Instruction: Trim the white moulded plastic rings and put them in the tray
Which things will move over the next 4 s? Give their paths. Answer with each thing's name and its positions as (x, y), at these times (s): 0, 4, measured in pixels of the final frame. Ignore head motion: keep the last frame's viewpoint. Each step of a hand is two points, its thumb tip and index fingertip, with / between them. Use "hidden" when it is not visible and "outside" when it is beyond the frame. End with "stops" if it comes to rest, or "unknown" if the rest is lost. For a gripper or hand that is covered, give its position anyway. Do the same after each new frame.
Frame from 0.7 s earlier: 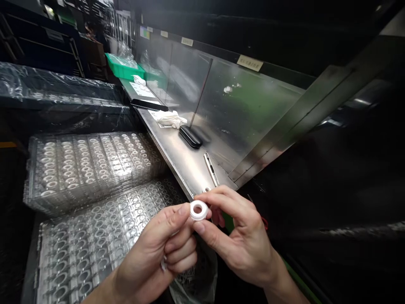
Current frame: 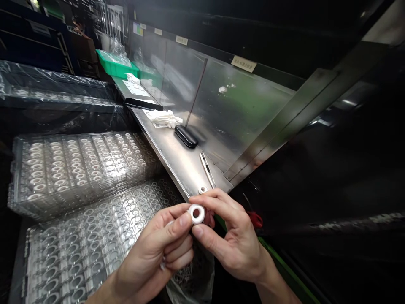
red-handled metal tool: (255, 220) outside
left hand: (194, 213)/(203, 223) (260, 296)/outside
right hand: (195, 231)/(187, 201) outside

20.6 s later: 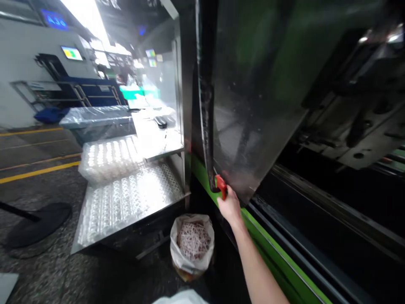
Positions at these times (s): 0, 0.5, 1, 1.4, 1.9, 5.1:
thin translucent ring: hidden hidden (220, 263) (234, 264) (265, 270) hidden
thin translucent ring: hidden hidden (226, 248) (244, 246) hidden hidden

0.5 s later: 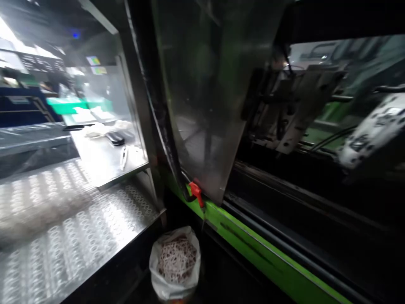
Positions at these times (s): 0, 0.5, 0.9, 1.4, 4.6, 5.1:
thin translucent ring: hidden (204, 273) (215, 267) (241, 260) hidden hidden
thin translucent ring: hidden (206, 254) (222, 244) hidden hidden hidden

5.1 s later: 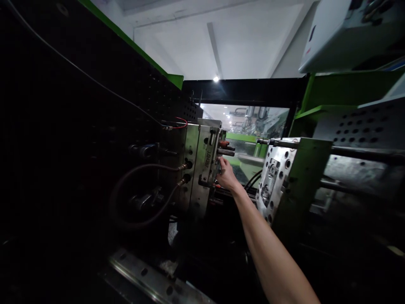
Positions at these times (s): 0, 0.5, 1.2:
right hand: (218, 175)/(219, 157) (226, 184)/(223, 176) outside

